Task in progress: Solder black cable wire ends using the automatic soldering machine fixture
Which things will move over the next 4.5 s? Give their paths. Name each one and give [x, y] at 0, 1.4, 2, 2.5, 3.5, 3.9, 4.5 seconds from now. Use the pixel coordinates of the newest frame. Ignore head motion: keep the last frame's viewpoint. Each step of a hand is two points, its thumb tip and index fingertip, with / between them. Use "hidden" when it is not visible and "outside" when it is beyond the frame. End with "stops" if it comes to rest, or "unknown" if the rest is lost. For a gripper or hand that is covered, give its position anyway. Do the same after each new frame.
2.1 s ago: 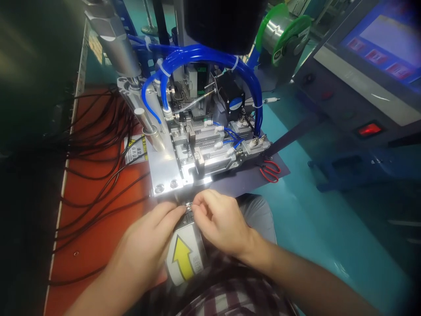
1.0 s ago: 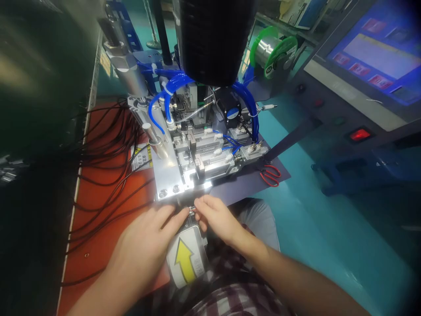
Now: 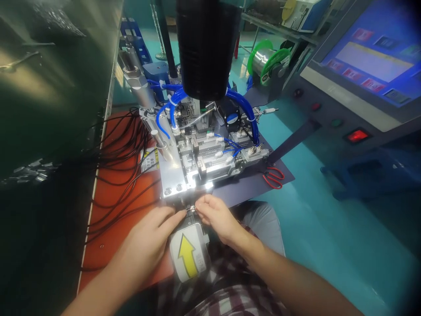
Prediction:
black cable with stripped wire ends: [94, 269] [81, 273] [76, 265] stops
black cable with stripped wire ends: hidden hidden hidden hidden hidden [27, 247] [66, 307]
left hand: [167, 224]/[183, 216] [144, 229]/[166, 221] [147, 243]/[164, 221] [150, 249]/[159, 222] [158, 212]/[152, 194] [67, 278]/[64, 257] outside/[73, 280]
right hand: [192, 204]/[202, 211] [202, 204]/[202, 215] [195, 204]/[201, 213] [223, 209]/[220, 218] [232, 241]/[230, 241] unknown

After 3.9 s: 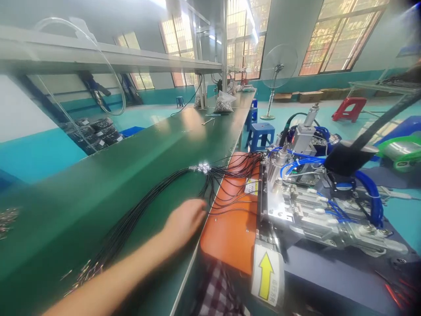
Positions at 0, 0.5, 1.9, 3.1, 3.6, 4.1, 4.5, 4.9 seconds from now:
black cable with stripped wire ends: [207, 195] [218, 228] [238, 215] stops
left hand: [210, 218]/[210, 209] [212, 217]/[219, 220] [287, 241]/[278, 241] [288, 237]/[273, 249] [292, 258]/[280, 260] [290, 245]/[277, 249] [290, 245]/[277, 249] [283, 242]/[273, 247]

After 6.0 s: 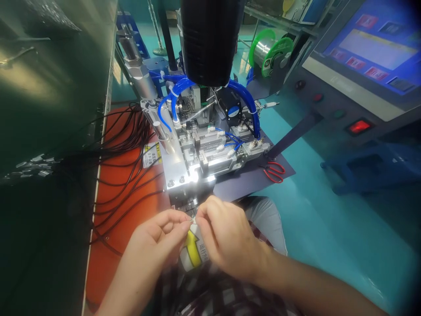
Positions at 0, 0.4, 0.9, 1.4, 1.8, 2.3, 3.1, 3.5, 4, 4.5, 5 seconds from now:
black cable with stripped wire ends: [107, 245] [107, 244] [106, 245] [108, 245] [106, 244] [106, 247] [106, 243] [113, 239] [121, 235] stops
left hand: [196, 218]/[190, 227] [195, 216]/[186, 229] [192, 215]/[184, 231] [194, 227]/[190, 235] [193, 225]/[184, 238] [195, 224]/[184, 236] [191, 210]/[181, 227] [185, 210]/[187, 210] [181, 216]/[191, 208] stops
right hand: [201, 217]/[199, 225] [197, 215]/[196, 220] [191, 217]/[194, 222] [195, 224]/[197, 227] [186, 225]/[193, 226] [189, 216]/[193, 219] [188, 218]/[194, 221] [197, 200]/[201, 204] stops

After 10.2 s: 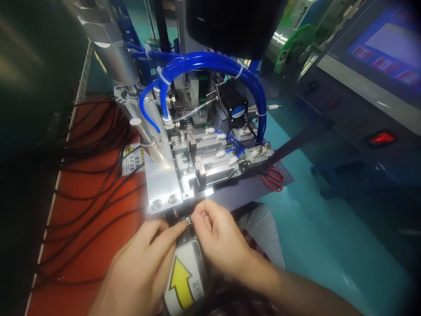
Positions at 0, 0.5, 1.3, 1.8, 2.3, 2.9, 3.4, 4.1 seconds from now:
black cable with stripped wire ends: [74, 282] [75, 282] [66, 287] [63, 289] [64, 288] [61, 291] [66, 284] [72, 279]
left hand: [170, 242]/[184, 227] [170, 244]/[184, 228] [158, 248]/[178, 228] [161, 245]/[180, 230] [165, 245]/[176, 233] [164, 244]/[177, 232] [163, 244]/[179, 228] [166, 247]/[183, 226]
right hand: [196, 217]/[197, 226] [197, 215]/[197, 224] [194, 215]/[193, 221] [195, 215]/[196, 224] [190, 228]/[193, 233] [199, 221]/[199, 230] stops

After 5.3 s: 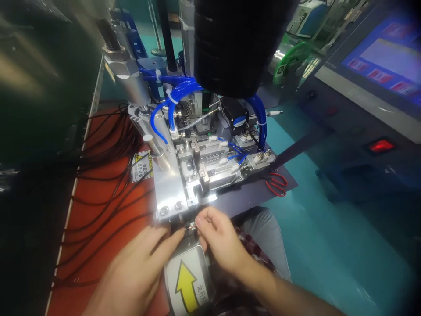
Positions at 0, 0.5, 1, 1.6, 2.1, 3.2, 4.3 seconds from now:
black cable with stripped wire ends: [79, 284] [78, 282] [76, 285] [75, 285] [75, 288] [144, 250] [76, 292]
left hand: [159, 252]/[181, 233] [162, 251]/[182, 232] [159, 248]/[183, 231] [160, 247]/[182, 230] [158, 246]/[182, 230] [107, 278]/[135, 260] [161, 249]/[184, 231]
right hand: [195, 217]/[200, 229] [196, 218]/[200, 228] [197, 219]/[203, 232] [200, 213]/[202, 230] [204, 211]/[202, 231] [197, 218]/[205, 232] [198, 217]/[204, 231]

